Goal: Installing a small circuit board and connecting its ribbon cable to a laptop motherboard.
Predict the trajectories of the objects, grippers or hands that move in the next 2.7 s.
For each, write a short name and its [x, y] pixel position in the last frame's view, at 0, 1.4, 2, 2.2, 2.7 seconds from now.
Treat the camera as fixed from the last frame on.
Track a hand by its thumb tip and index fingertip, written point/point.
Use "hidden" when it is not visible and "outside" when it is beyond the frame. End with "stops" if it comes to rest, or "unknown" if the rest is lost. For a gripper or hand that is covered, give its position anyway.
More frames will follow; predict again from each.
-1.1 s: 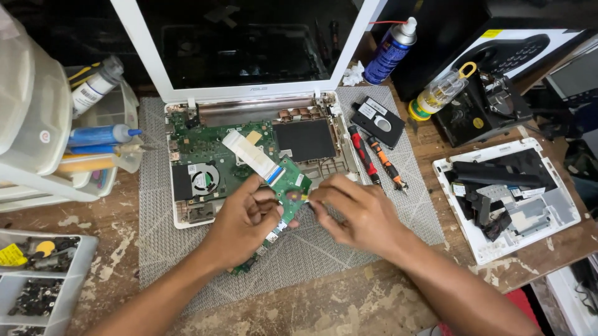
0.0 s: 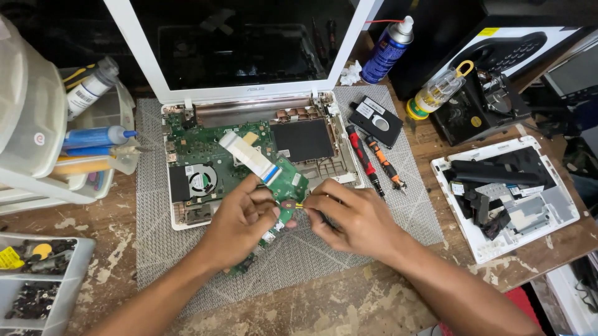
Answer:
left hand: [270, 219]/[279, 188] [271, 212]/[272, 199] [276, 212]/[283, 192] [273, 218]/[278, 201] [282, 221]/[290, 199]

